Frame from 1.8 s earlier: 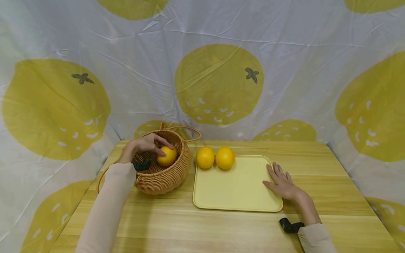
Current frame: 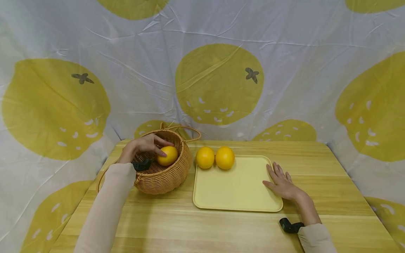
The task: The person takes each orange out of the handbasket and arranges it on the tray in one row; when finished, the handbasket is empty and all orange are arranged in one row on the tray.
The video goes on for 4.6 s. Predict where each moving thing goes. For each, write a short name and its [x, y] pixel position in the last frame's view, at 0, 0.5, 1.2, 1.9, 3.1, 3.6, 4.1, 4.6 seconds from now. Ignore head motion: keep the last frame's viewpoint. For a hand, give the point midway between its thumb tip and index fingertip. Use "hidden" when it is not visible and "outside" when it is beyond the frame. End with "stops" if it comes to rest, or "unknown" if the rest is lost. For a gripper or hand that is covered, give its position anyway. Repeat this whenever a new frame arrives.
orange: [167, 156] [167, 156] [159, 140] [173, 133] [249, 160] [246, 160] [245, 160] hidden
left hand: [165, 151] [165, 151] [155, 137] [166, 128] [247, 159] [246, 158] [244, 157] unknown

